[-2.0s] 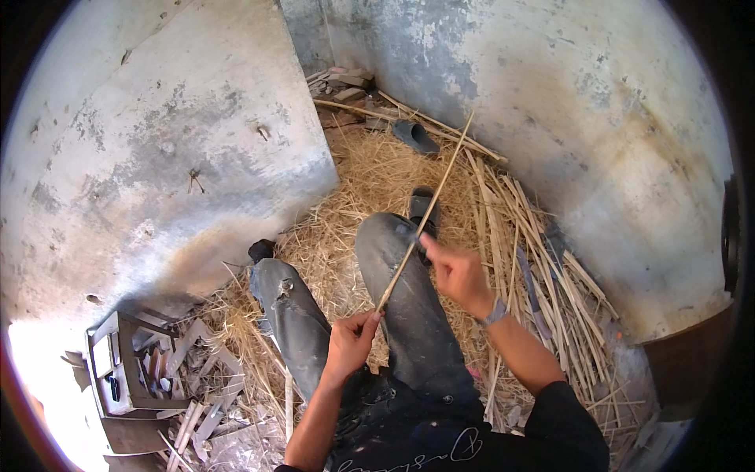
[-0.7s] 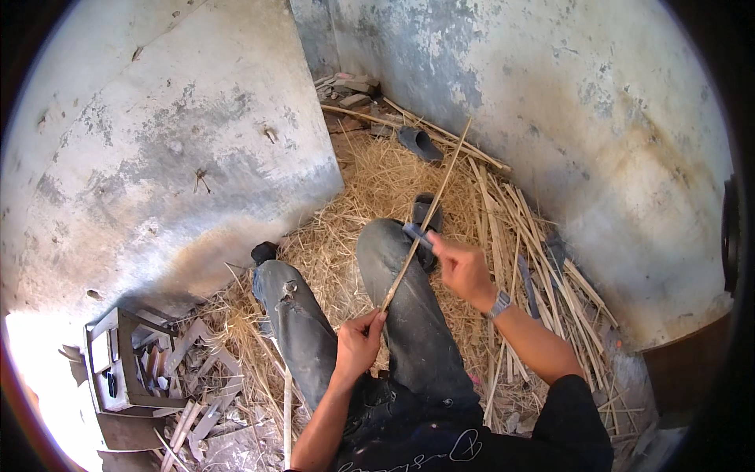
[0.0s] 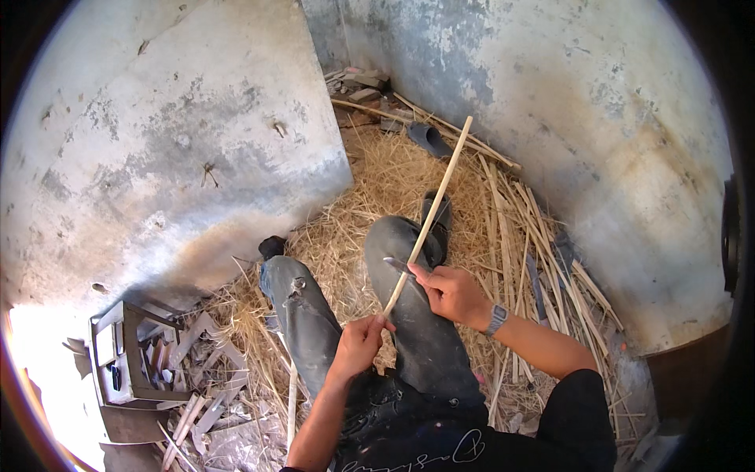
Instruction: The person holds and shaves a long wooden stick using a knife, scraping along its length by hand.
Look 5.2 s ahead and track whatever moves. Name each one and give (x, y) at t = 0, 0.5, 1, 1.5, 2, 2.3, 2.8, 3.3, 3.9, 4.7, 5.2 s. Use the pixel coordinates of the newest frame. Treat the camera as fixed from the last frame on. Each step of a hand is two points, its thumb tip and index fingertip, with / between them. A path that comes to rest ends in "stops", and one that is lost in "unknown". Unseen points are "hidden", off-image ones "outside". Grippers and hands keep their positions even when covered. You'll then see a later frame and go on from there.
long thin wooden stick: (425, 231) (425, 224) (418, 214) (340, 197) (330, 193) (325, 187) (322, 196) (328, 200) (334, 208) (364, 209) (371, 213)
pink-handled knife: (410, 273) (436, 240) (428, 255) (351, 148) (335, 151) (338, 189) (331, 205) (339, 197) (352, 184) (470, 117) (384, 221)
left hand: (382, 318)/(391, 331) (390, 311)/(396, 323) (384, 312)/(396, 323) (345, 245)/(348, 227) (331, 208)/(335, 195) (323, 216)/(330, 201) (323, 226)/(329, 211) (327, 224)/(333, 208) (331, 231)/(341, 216) (348, 255)/(363, 241) (355, 261)/(363, 241)
right hand: (431, 271)/(418, 261) (440, 268)/(426, 258) (434, 268)/(425, 246) (339, 170)/(357, 115) (349, 160)/(340, 153) (338, 191)/(352, 190) (338, 203)/(355, 197) (340, 199)/(358, 193) (349, 195)/(368, 190) (467, 120)/(476, 135) (385, 221)/(400, 220)

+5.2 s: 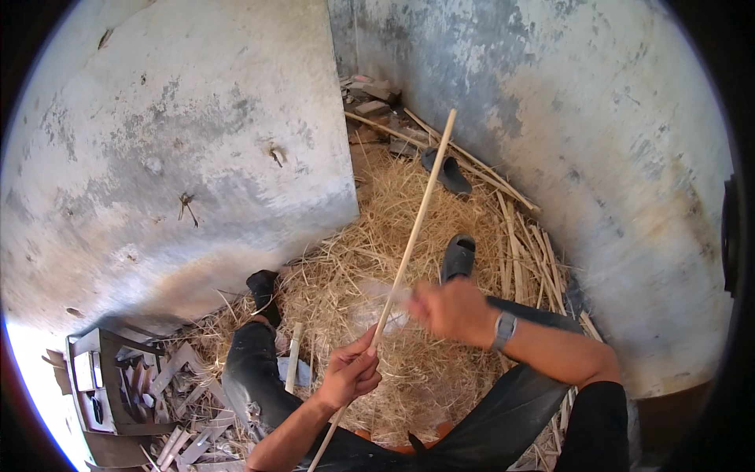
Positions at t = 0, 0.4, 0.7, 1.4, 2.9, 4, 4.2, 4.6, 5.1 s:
long thin wooden stick: (394, 290) (413, 315) (401, 294) (363, 304) (384, 318) (372, 315) (366, 317) (381, 315) (390, 309)
pink-handled knife: (409, 301) (475, 191) (423, 271) (389, 284) (420, 241) (401, 282) (395, 283) (455, 182) (452, 217)
left hand: (372, 350)/(382, 324) (374, 372)/(387, 349) (366, 362)/(381, 341) (361, 326)/(374, 303) (376, 359)/(373, 330) (365, 350)/(371, 323) (363, 353)/(368, 325) (370, 357)/(376, 330) (378, 356)/(387, 329)
right hand: (411, 304)/(427, 299) (465, 222)/(474, 223) (430, 273)/(442, 276) (388, 295)/(409, 293) (411, 262)/(429, 269) (392, 296)/(416, 296) (389, 302)/(412, 297) (453, 191)/(471, 212) (439, 223)/(446, 235)

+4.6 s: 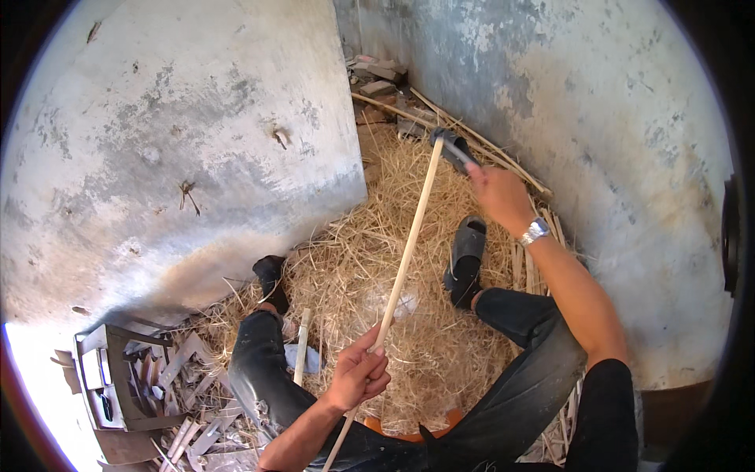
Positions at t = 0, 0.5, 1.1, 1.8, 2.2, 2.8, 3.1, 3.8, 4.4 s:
long thin wooden stick: (392, 303) (402, 297) (377, 307) (374, 318) (395, 324) (394, 307) (405, 306) (382, 323) (410, 323)
pink-handled knife: (468, 163) (467, 200) (390, 318) (389, 296) (457, 173) (450, 207) (436, 218) (428, 210) (469, 163)
left hand: (381, 348)/(387, 319) (389, 347)/(398, 318) (378, 326)/(388, 298) (390, 367)/(391, 333) (400, 360)/(397, 355) (376, 330)/(376, 360) (386, 335)/(403, 355) (368, 329)/(376, 353) (381, 354)/(380, 380)
right hand: (466, 172)/(484, 195) (454, 206)/(461, 218) (391, 313)/(415, 301) (392, 298)/(416, 290) (457, 187)/(469, 203) (432, 233)/(428, 237) (419, 247)/(422, 256) (414, 243)/(439, 244) (461, 179)/(476, 195)

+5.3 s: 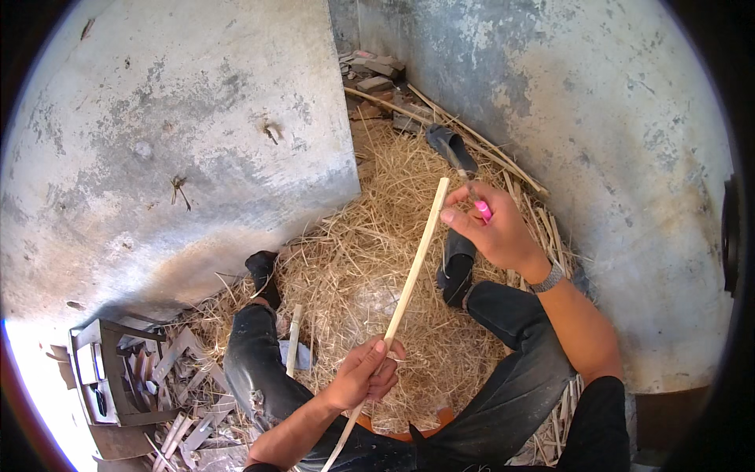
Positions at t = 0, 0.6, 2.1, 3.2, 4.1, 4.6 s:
long thin wooden stick: (394, 324) (374, 327) (390, 324) (377, 326) (381, 323) (369, 321)
pink-handled knife: (471, 190) (411, 265) (462, 185) (437, 178) (421, 201) (387, 248)
left hand: (379, 341)/(399, 355) (369, 339)/(383, 314) (378, 347)/(392, 316) (363, 341)/(385, 317) (368, 343)/(384, 313) (360, 339)/(374, 309)
right hand: (454, 204)/(455, 221) (405, 274)/(429, 269) (473, 194)/(461, 166) (435, 216)/(419, 202) (430, 221)/(414, 202) (414, 271)/(372, 256)

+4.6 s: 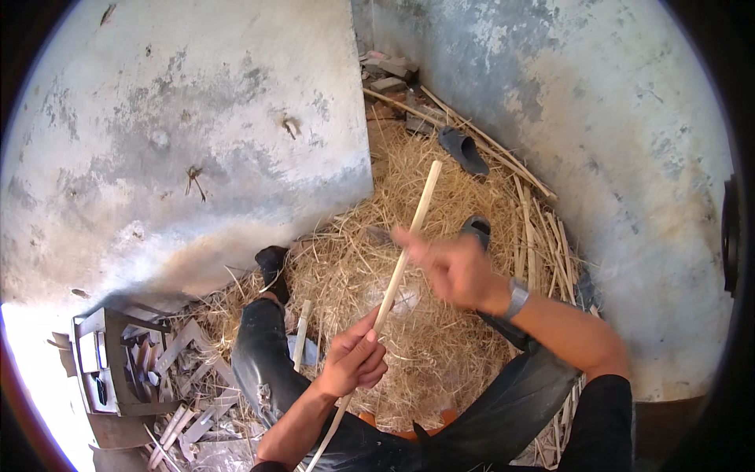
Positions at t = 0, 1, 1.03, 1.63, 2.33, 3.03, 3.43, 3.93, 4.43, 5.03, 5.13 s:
long thin wooden stick: (382, 316) (434, 304) (438, 303) (426, 287) (405, 276) (402, 269) (420, 277) (399, 285) (398, 280) (398, 270) (416, 273)
pink-handled knife: (403, 244) (503, 154) (512, 152) (475, 188) (421, 247) (431, 239) (476, 183) (391, 292) (403, 274) (439, 217) (440, 216)
left hand: (373, 334)/(388, 305) (405, 356)/(422, 344) (406, 359)/(423, 345) (391, 343)/(414, 334) (374, 330)/(402, 327) (363, 325)/(392, 332) (378, 335)/(377, 355) (373, 327)/(367, 347) (368, 329)/(357, 349) (370, 327)/(359, 352) (380, 332)/(366, 357)
right hand: (428, 268)/(390, 251) (493, 166)/(497, 137) (500, 161)/(506, 132) (486, 194)/(478, 172) (428, 258)/(412, 239) (435, 255)/(417, 221) (471, 212)/(460, 191) (420, 275)/(403, 251) (423, 271)/(401, 257) (421, 244)/(425, 189) (422, 245)/(426, 186)

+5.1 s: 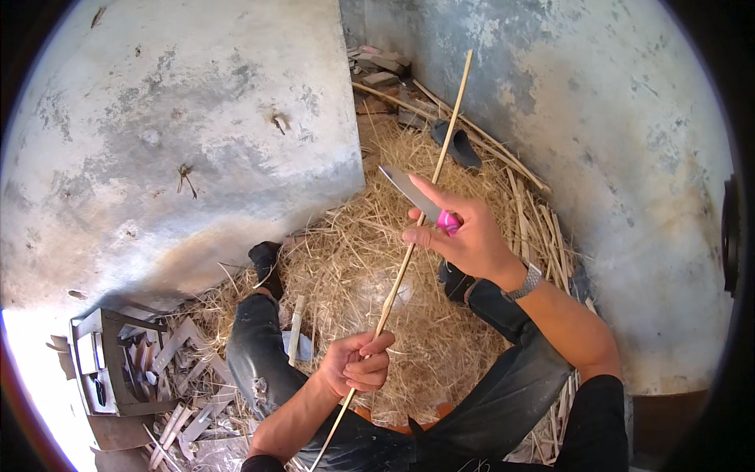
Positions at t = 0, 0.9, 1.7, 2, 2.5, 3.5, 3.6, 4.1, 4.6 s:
long thin wooden stick: (405, 264) (382, 274) (401, 282) (411, 277) (430, 301) (385, 293) (391, 285) (385, 293) (381, 301)
pink-handled knife: (428, 206) (424, 222) (434, 222) (523, 142) (526, 137) (496, 143) (539, 140) (408, 296) (409, 277)
left hand: (370, 325)/(357, 350) (365, 316)/(377, 287) (374, 341)/(386, 310) (371, 346)/(383, 315) (396, 355)/(409, 323) (355, 342)/(370, 311) (362, 342)/(379, 309) (376, 341)/(377, 304) (370, 347)/(372, 312)
right hand: (410, 236)/(414, 177) (430, 242)/(413, 206) (456, 226)/(424, 208) (524, 154)/(512, 128) (512, 145)/(519, 122) (499, 158)/(486, 133) (541, 145)/(537, 124) (425, 287)/(391, 279) (435, 261)/(402, 255)

